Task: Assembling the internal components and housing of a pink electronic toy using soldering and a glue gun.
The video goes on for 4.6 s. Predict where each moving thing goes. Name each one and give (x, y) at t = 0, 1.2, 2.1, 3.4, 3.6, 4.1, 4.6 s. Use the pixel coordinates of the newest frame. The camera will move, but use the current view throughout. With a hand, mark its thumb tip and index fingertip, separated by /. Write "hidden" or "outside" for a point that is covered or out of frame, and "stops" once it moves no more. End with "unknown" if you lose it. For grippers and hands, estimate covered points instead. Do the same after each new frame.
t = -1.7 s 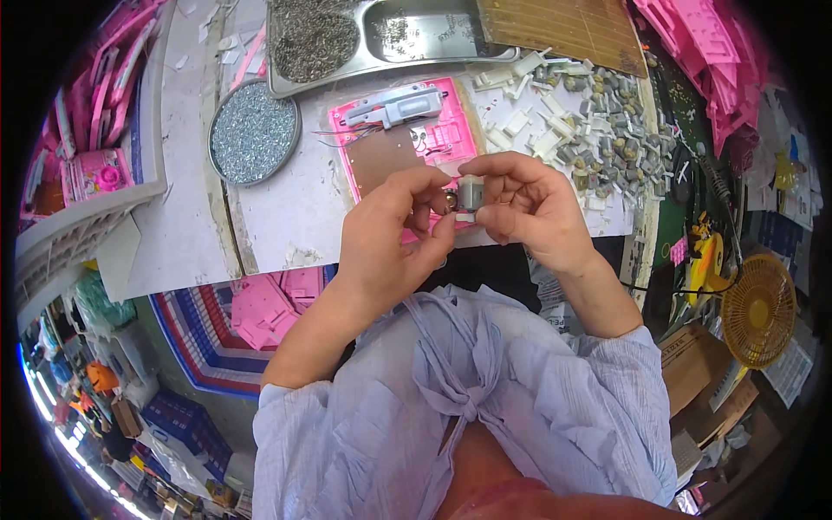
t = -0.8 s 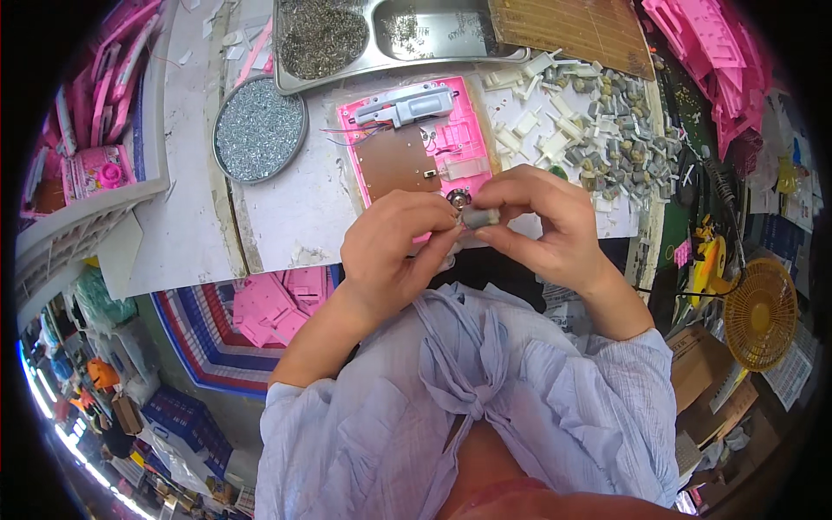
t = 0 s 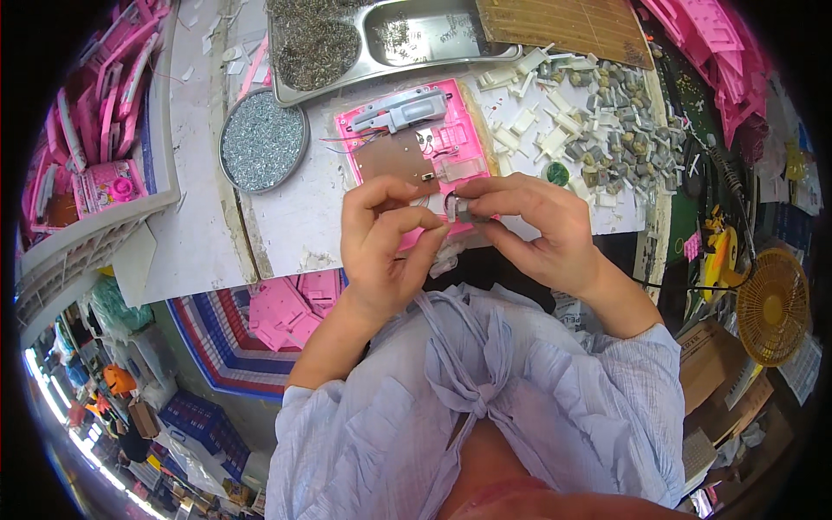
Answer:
small metal motor: (467, 211) (482, 215) (460, 146) hidden hidden (432, 127) (439, 130)
left hand: (436, 221)/(429, 214) (451, 220)/(451, 212) (428, 213)/(430, 200) (392, 182)/(379, 180) (390, 183)/(376, 179) (404, 170)/(400, 140) (436, 159)/(439, 156)
right hand: (484, 227)/(475, 206) (488, 230)/(479, 202) (479, 154)/(467, 128) (411, 154)/(402, 142) (410, 157)/(397, 144) (440, 154)/(436, 135) (476, 163)/(463, 152)

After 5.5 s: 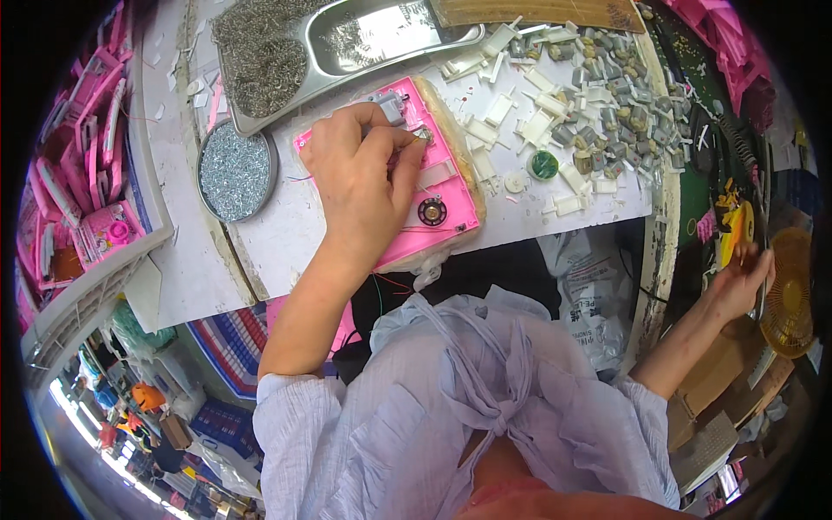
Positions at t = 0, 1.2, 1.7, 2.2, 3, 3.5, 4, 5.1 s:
black soldering iron: (761, 240) (534, 206) (543, 206) (560, 201) (542, 201) (546, 198) (544, 182) (535, 177)
left hand: (418, 147)/(405, 145) (417, 150)/(407, 145) (418, 151)/(408, 145) (416, 152)/(410, 142) (329, 189)/(300, 165) (377, 144)/(375, 138) (377, 157)/(379, 143) (415, 143)/(415, 134)
right hand: (762, 249)/(761, 237) (510, 211)/(520, 189) (515, 209)/(527, 188) (530, 204)/(544, 182) (528, 206)/(538, 180) (525, 199)/(538, 172) (520, 190)/(533, 163) (513, 192)/(519, 167)

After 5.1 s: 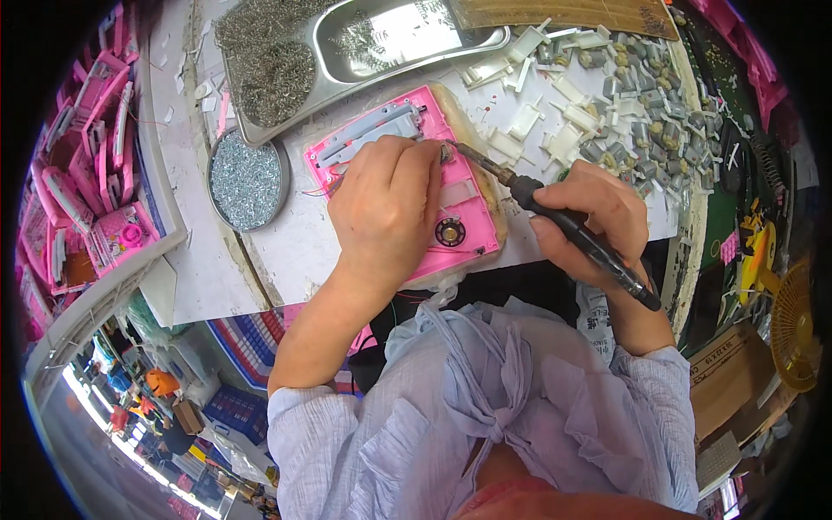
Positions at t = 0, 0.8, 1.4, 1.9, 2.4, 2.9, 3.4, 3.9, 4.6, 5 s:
black soldering iron: (559, 218) (556, 222) (577, 221) (590, 211) (437, 137) (420, 135) (414, 136) (412, 135) (529, 178) (517, 231)
left hand: (432, 157)/(431, 149) (431, 161)/(428, 154) (429, 162)/(428, 146) (328, 199)/(316, 190) (376, 162)/(377, 154) (382, 163)/(373, 158) (380, 169)/(377, 160) (368, 171)/(369, 163) (386, 171)/(374, 170) (381, 168)/(372, 169)
right hand: (534, 216)/(542, 194) (528, 215)/(537, 194) (547, 215)/(560, 191) (563, 205)/(582, 175) (408, 162)/(393, 98) (391, 147)/(372, 99) (392, 158)/(369, 109) (392, 157)/(370, 107) (486, 186)/(511, 145) (486, 218)/(492, 205)

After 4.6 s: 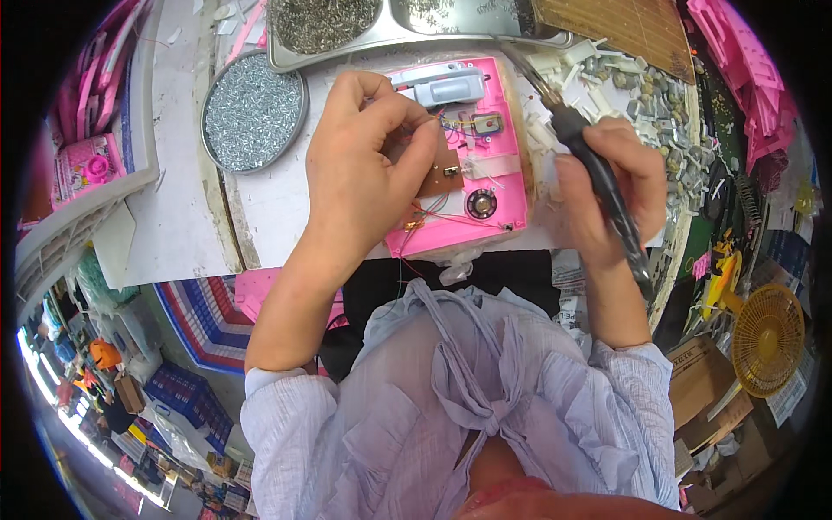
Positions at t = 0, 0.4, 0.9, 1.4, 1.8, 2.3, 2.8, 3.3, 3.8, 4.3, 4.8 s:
black soldering iron: (589, 164) (563, 210) (549, 198) (558, 190) (568, 198) (564, 188) (556, 183) (554, 180) (579, 198) (596, 206) (560, 189)
left hand: (430, 128)/(417, 124) (426, 124)/(414, 123) (425, 123)/(413, 122) (416, 117)/(408, 120) (427, 124)/(413, 126) (428, 127)/(413, 126) (427, 124)/(413, 124) stops
right hand: (541, 163)/(583, 131) (526, 195)/(551, 180) (522, 187)/(539, 170) (522, 185)/(546, 157) (531, 190)/(555, 163) (527, 180)/(546, 155) (521, 174)/(535, 149) (519, 174)/(534, 149) (544, 190)/(568, 163) (561, 196)/(587, 172) (526, 181)/(548, 154)

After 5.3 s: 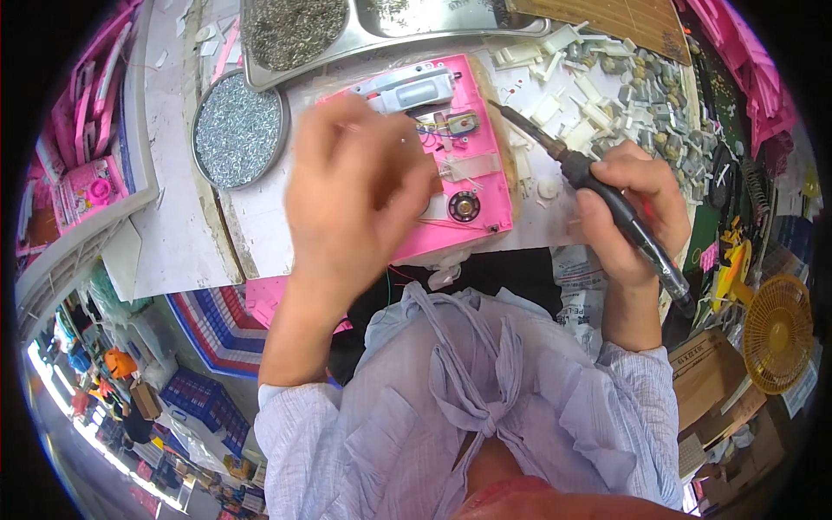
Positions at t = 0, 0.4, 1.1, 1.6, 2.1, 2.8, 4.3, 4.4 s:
black soldering iron: (603, 199) (528, 143) (596, 243) (582, 244) (594, 244) (592, 246) (766, 282) (767, 289)
left hand: (416, 157)/(408, 127) (453, 162)/(449, 151) (450, 193)/(450, 179) (443, 195)/(451, 181) (443, 193)/(451, 180) (440, 198)/(447, 184) (409, 201)/(427, 184) (406, 200)/(425, 183)
right hand: (574, 191)/(600, 163) (503, 164)/(514, 106) (575, 244)/(581, 223) (553, 243)/(559, 221) (573, 243)/(583, 221) (570, 246)/(579, 226) (758, 263)/(759, 257) (767, 271)/(767, 267)

